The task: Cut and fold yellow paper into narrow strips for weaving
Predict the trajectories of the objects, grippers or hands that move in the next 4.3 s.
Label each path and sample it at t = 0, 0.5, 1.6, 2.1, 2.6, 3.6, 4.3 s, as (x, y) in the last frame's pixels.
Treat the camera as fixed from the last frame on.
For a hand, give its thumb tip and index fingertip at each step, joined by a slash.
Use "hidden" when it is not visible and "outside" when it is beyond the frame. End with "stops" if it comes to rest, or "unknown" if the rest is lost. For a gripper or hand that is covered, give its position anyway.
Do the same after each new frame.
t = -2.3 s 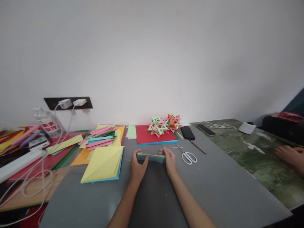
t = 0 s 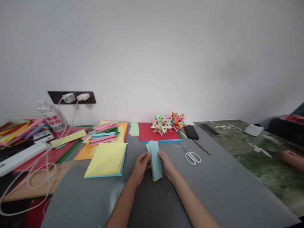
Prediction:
stack of blue and yellow paper strips: (155, 160) (154, 161) (159, 153) (158, 148) (171, 154) (156, 151) (147, 135)
left hand: (151, 155)/(154, 154) (149, 154)/(149, 159) (161, 155)/(157, 147) (155, 155)/(153, 149) (155, 157)/(156, 147) (149, 153)/(149, 148) (136, 150)/(138, 148)
right hand: (158, 152)/(154, 153) (159, 151)/(150, 154) (159, 156)/(159, 149) (158, 154)/(157, 148) (161, 152)/(160, 150) (165, 150)/(163, 146) (153, 140)/(152, 142)

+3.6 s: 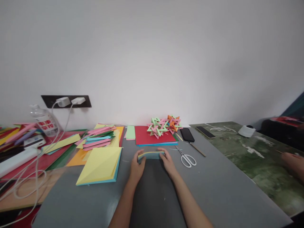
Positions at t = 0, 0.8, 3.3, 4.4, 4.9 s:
stack of blue and yellow paper strips: (152, 155) (144, 139) (129, 130) stops
yellow paper sheet: (102, 163) (102, 163) (102, 164) (150, 147) (150, 147)
left hand: (145, 157)/(145, 153) (131, 154)/(133, 153) (106, 178)/(108, 170) (146, 143)/(146, 144) (146, 144)/(147, 144)
right hand: (160, 154)/(158, 150) (149, 143)/(148, 145) (165, 150)/(165, 147) unknown

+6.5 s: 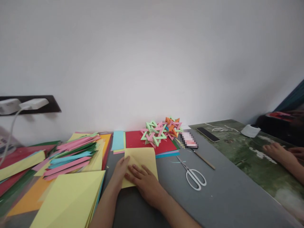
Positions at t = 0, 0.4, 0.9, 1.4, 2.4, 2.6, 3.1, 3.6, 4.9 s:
yellow paper sheet: (141, 165) (141, 165) (142, 160) (139, 161) (138, 168) (140, 165) (139, 162) (148, 156) (133, 167)
left hand: (131, 157)/(133, 158) (134, 158)/(135, 159) (139, 160)/(143, 153) (133, 151)/(139, 152) (137, 156)/(138, 154) (137, 156)/(138, 152) (141, 159)/(144, 152) (140, 158)/(144, 156) (125, 150)/(139, 145)
right hand: (137, 184)/(125, 174) (132, 190)/(126, 173) (146, 163)/(142, 171) (130, 194)/(129, 170) (142, 169)/(143, 174) (145, 167)/(145, 171) (152, 165)/(150, 165) (159, 159)/(159, 154) (133, 193)/(128, 171)

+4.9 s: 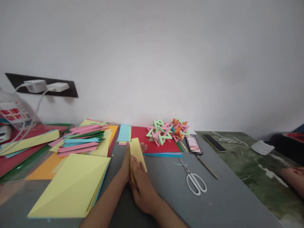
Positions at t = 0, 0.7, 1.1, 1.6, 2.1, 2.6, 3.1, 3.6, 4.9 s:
yellow paper sheet: (137, 158) (146, 161) (144, 161) (150, 166) (148, 167) (150, 169) (150, 167) (150, 167) (151, 169)
left hand: (131, 141)/(144, 140) (149, 153)/(153, 151) (146, 151)/(149, 151) (148, 152)/(151, 150) (147, 152)/(147, 151) (146, 151)/(147, 149) (146, 152)/(147, 151) (146, 152)/(144, 151) (147, 153)/(145, 153)
right hand: (134, 182)/(133, 161) (150, 158)/(151, 163) (151, 157)/(155, 163) (153, 154)/(152, 152) (152, 156)/(151, 155) (154, 154)/(152, 154) (155, 153)/(151, 155) (155, 153)/(150, 155) (157, 153)/(156, 156)

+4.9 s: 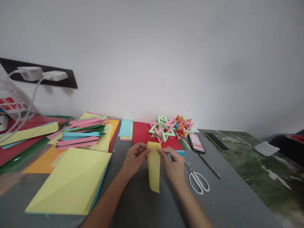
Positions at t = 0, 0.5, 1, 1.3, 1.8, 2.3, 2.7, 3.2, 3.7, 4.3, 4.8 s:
yellow paper sheet: (154, 167) (156, 172) (156, 172) (156, 172) (155, 174) (150, 173) (154, 173) stops
left hand: (150, 150)/(148, 150) (151, 150)/(153, 145) (151, 151)/(148, 143) (149, 150)/(148, 150) (150, 149)/(152, 148) (149, 148)/(148, 150) (150, 150)/(148, 149) (151, 151)/(154, 145) (151, 151)/(151, 143) (151, 151)/(152, 152) (150, 150)/(151, 150)

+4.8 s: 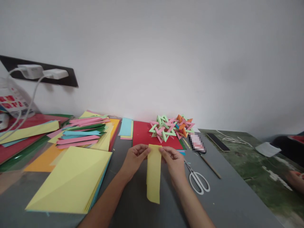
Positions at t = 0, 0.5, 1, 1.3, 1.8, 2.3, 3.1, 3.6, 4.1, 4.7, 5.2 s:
yellow paper sheet: (154, 174) (155, 174) (154, 172) (152, 175) (153, 175) (149, 175) (151, 175) (152, 177) (153, 176) (142, 207) (139, 207)
left hand: (151, 150)/(151, 149) (152, 151)/(151, 152) (151, 151)/(152, 151) (151, 150)/(150, 142) (152, 152)/(151, 146) (150, 150)/(149, 147) (149, 149)/(149, 146) (149, 148)/(148, 147) (152, 154)/(151, 154) (141, 181)/(139, 181) (139, 185)/(138, 182)
right hand: (161, 149)/(161, 150) (162, 150)/(158, 150) (161, 151)/(158, 151) (161, 150)/(159, 150) (161, 150)/(160, 151) (159, 151)/(159, 151) (158, 152)/(158, 151) (157, 153)/(158, 152) (161, 153)/(159, 153) (153, 185)/(146, 180) (153, 195)/(148, 184)

